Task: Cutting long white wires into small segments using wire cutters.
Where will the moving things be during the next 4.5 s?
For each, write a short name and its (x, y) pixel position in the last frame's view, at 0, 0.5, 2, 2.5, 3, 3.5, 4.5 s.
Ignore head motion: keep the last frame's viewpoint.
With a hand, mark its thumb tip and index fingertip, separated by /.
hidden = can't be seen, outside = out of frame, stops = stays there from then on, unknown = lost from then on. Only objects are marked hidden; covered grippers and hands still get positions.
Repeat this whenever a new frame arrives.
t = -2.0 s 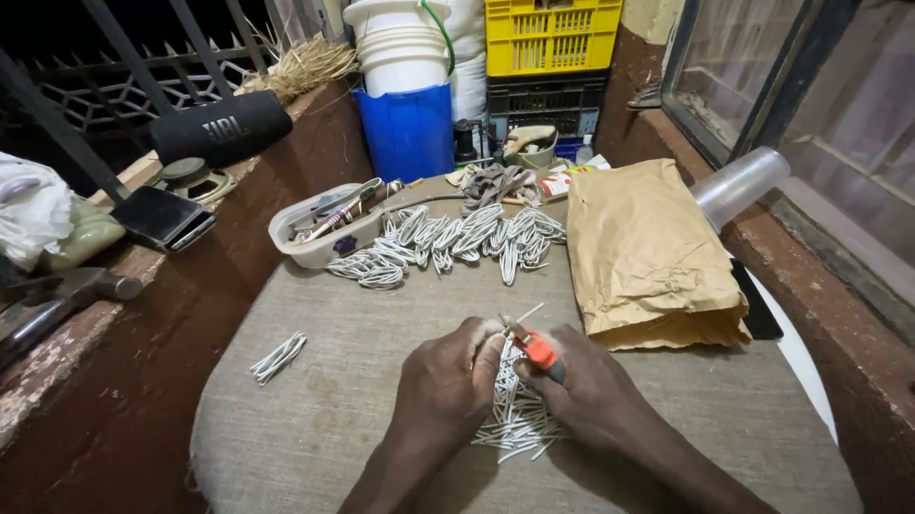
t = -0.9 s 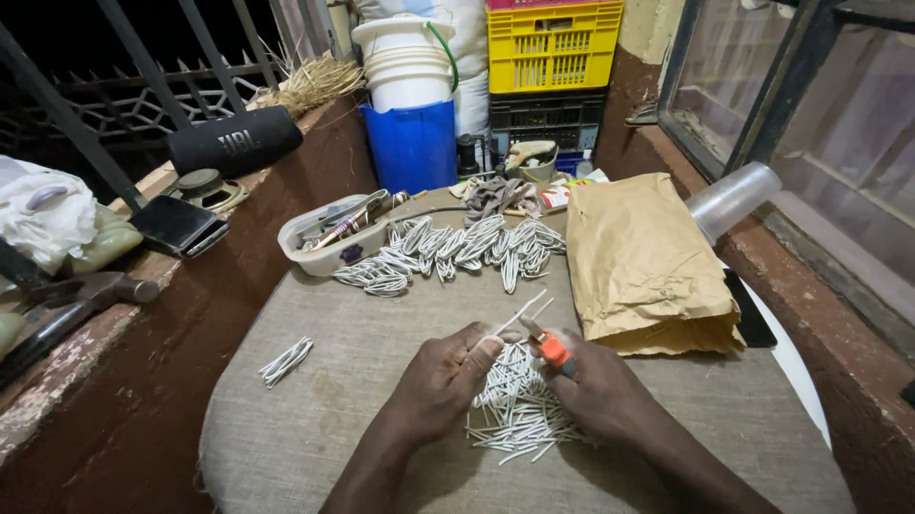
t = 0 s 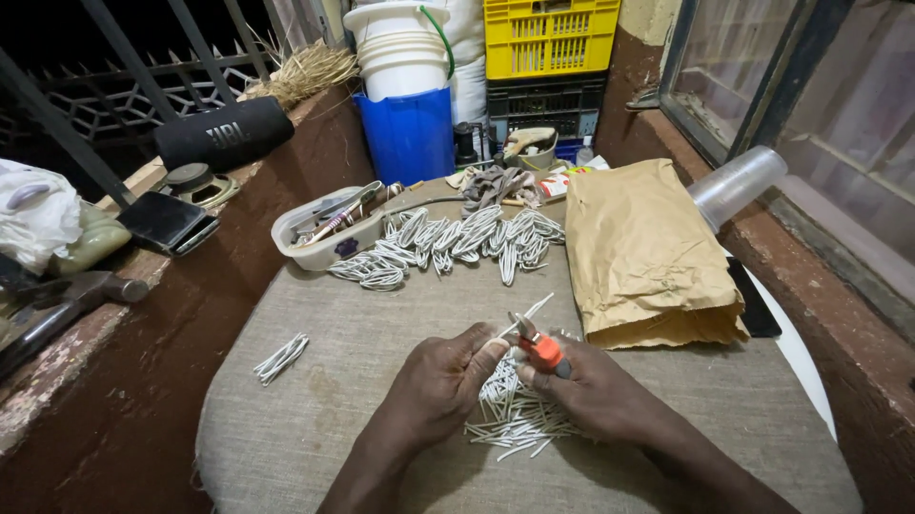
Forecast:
orange-handled wire cutters: (545, 351) (552, 336) (522, 349) (516, 344) (533, 337) (542, 337) (540, 428)
long white wire: (509, 330) (502, 321) (498, 323) (489, 318) (488, 318) (489, 319) (515, 349)
left hand: (503, 347)/(507, 356) (493, 340)/(496, 354) (491, 342)/(485, 335) (486, 336)/(485, 327) (488, 331)/(494, 313) (479, 331)/(484, 311) (511, 360)/(506, 344)
right hand: (520, 370)/(513, 363) (524, 352)/(534, 359) (504, 379)/(507, 379) (499, 365)/(484, 348) (514, 361)/(519, 363) (531, 363)/(538, 362) (525, 352)/(532, 370)

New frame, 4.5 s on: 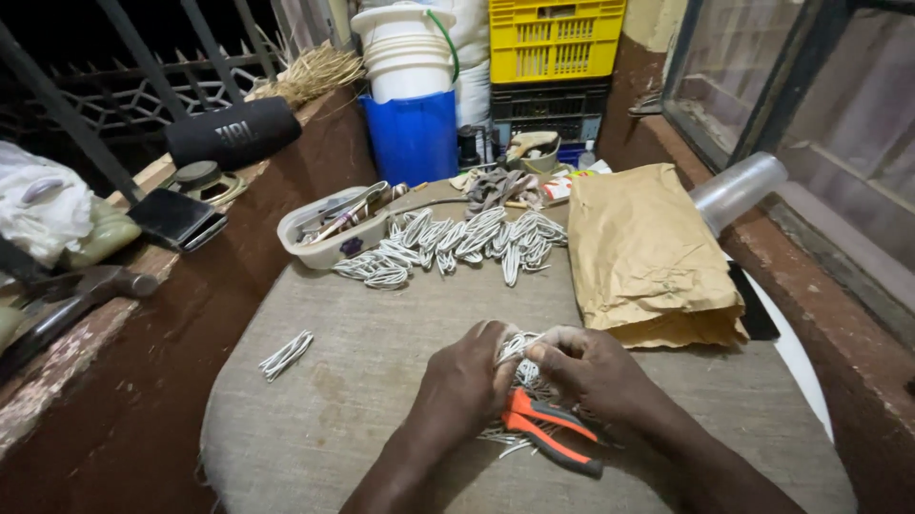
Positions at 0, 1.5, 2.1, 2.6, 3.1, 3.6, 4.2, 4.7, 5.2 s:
long white wire: (519, 347) (560, 368) (522, 344) (518, 329) (535, 339) (535, 343) (557, 332) (574, 381) (563, 347)
left hand: (515, 358)/(509, 342) (532, 374)/(526, 384) (508, 331)/(528, 347) (513, 331)/(522, 346) (516, 351)/(512, 352) (521, 346)/(542, 373) (536, 352)/(550, 371) (586, 418)/(583, 434) (554, 353)/(556, 411)
right hand: (528, 350)/(535, 368) (574, 305)/(558, 315) (579, 307)/(573, 312) (551, 319)/(554, 359) (577, 309)/(578, 350) (584, 297)/(565, 331) (599, 298)/(571, 316) (583, 299)/(571, 342) (586, 295)/(567, 326)

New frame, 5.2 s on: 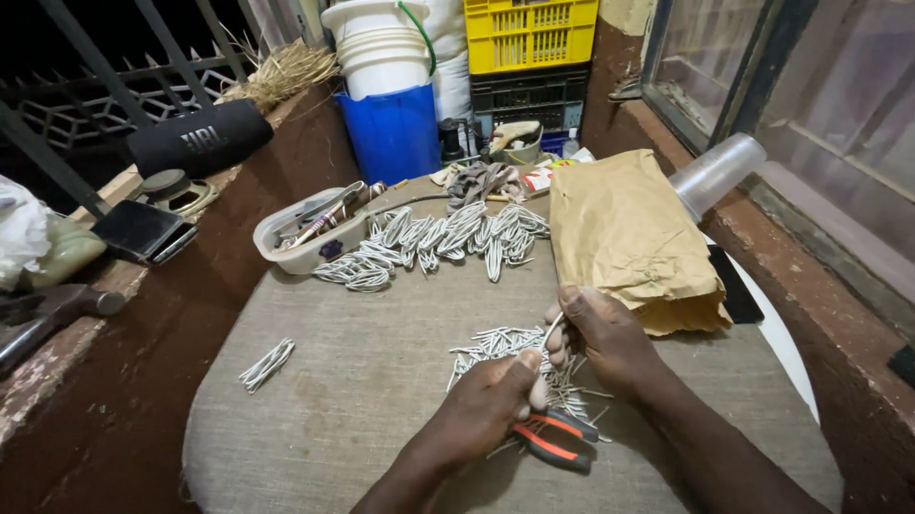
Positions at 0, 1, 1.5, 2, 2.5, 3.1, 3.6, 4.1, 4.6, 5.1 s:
long white wire: (545, 343) (530, 349) (473, 319) (517, 327) (486, 308) (566, 335) (577, 328) (596, 347) (617, 349) (540, 302)
left hand: (534, 350)/(539, 408) (496, 332)/(532, 358) (457, 313)/(490, 314) (522, 366)/(528, 407) (453, 316)/(453, 285) (528, 392)/(542, 345) (531, 391)/(548, 333) (575, 412)/(584, 354) (599, 407)/(601, 356) (496, 335)/(506, 314)
right hand: (565, 288)/(548, 320) (591, 279)/(564, 304) (572, 295)/(544, 295) (632, 261)/(600, 280) (588, 288)/(562, 299) (651, 248)/(623, 278) (647, 246)/(620, 276) (664, 237)/(638, 285) (708, 235)/(666, 288) (640, 260)/(610, 278)

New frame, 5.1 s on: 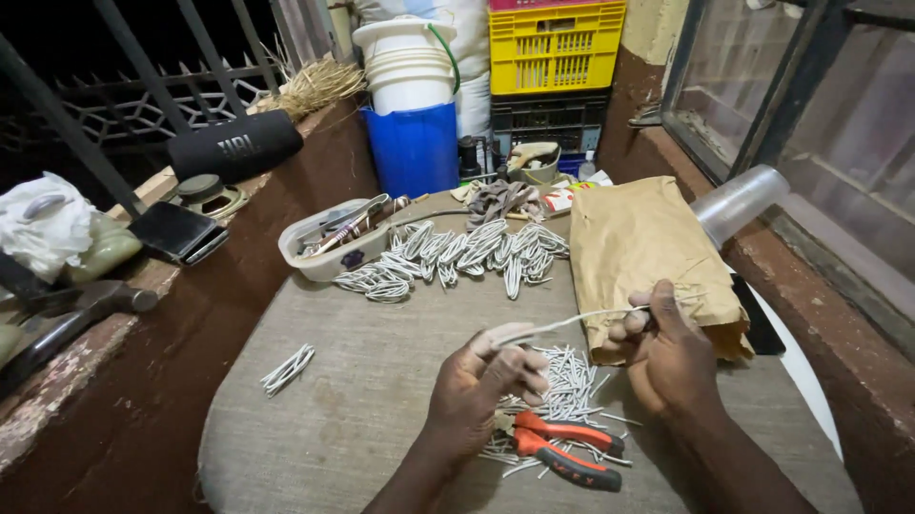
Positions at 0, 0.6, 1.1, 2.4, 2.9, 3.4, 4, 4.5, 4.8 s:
long white wire: (563, 323) (522, 317) (555, 310) (635, 319) (625, 313) (584, 315) (553, 337) (558, 335) (583, 310)
left hand: (521, 353)/(530, 333) (490, 338)/(506, 361) (475, 328)/(496, 316) (534, 380)/(540, 350) (530, 375)/(543, 358) (467, 327)/(506, 334) (420, 328)/(466, 338) (421, 315)/(447, 324) (464, 322)/(489, 337)
right hand: (665, 285)/(633, 302) (631, 297)/(604, 313) (665, 287)/(635, 297) (733, 267)/(694, 284) (640, 290)/(607, 307) (630, 304)/(598, 312) (584, 329)/(556, 333) (580, 330)/(550, 326) (618, 308)/(590, 311)

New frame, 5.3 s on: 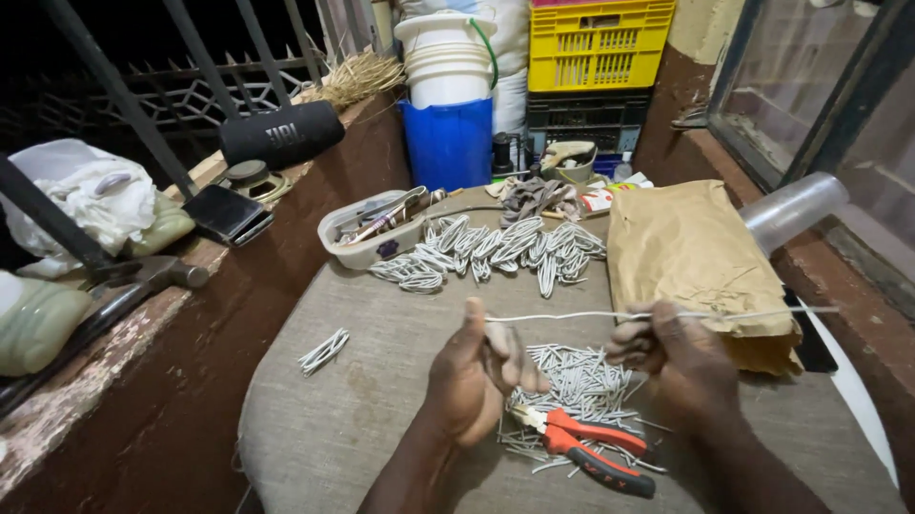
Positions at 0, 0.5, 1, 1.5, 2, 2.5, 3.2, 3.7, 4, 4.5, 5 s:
orange-handled wire cutters: (579, 440) (579, 440) (579, 440) (579, 440) (579, 440) (579, 440) (579, 440) (565, 434) (568, 442) (604, 386) (629, 360)
long white wire: (615, 314) (673, 313) (689, 306) (668, 309) (603, 325) (610, 335) (638, 323) (473, 361) (482, 361) (491, 369) (475, 375)
left hand: (477, 307)/(512, 356) (553, 362)/(582, 374) (548, 363)/(568, 383) (528, 387)/(545, 408) (470, 392)/(473, 358) (470, 432)/(505, 414) (498, 401)/(505, 350) (539, 369)/(549, 342) (540, 371)/(548, 352) (554, 356)/(576, 339) (581, 368)/(558, 338)
right hand: (664, 306)/(633, 313) (717, 285)/(688, 290) (712, 284)/(683, 294) (700, 280)/(672, 294) (680, 291)/(664, 293) unknown

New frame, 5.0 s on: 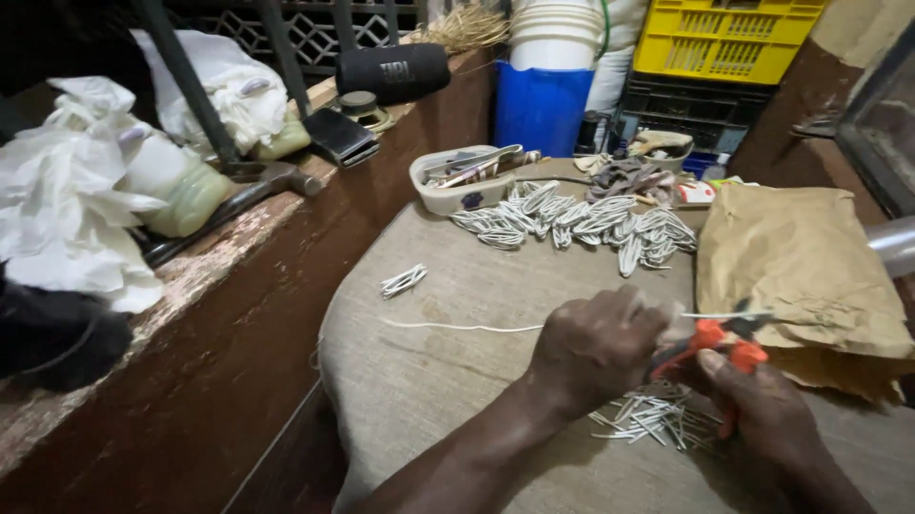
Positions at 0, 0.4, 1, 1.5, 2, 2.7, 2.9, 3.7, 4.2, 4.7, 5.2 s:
orange-handled wire cutters: (726, 347) (710, 338) (707, 333) (708, 334) (708, 343) (691, 354) (698, 352) (685, 346) (683, 360) (697, 358) (689, 354)
long white wire: (572, 326) (534, 331) (517, 335) (514, 338) (521, 341) (528, 332) (529, 334) (537, 340) (545, 339) (532, 320) (528, 322)
left hand: (687, 339)/(667, 307) (635, 306)/(642, 290) (602, 313)/(638, 278) (620, 329)/(635, 299) (635, 323)/(632, 305) (625, 313)/(637, 292) (631, 308)/(628, 306) (652, 320)/(646, 318) (662, 325)/(656, 321) (631, 312)/(646, 297) (626, 306)/(634, 300)
right hand: (706, 355)/(675, 345) (683, 377)/(669, 373) (684, 369)/(666, 350) (679, 367)/(685, 343) (667, 362)/(670, 353) (655, 375)/(643, 377) (674, 379)/(664, 338) (655, 366)/(665, 326) (647, 376)/(646, 381) (662, 390)/(626, 379) (669, 391)/(675, 319)

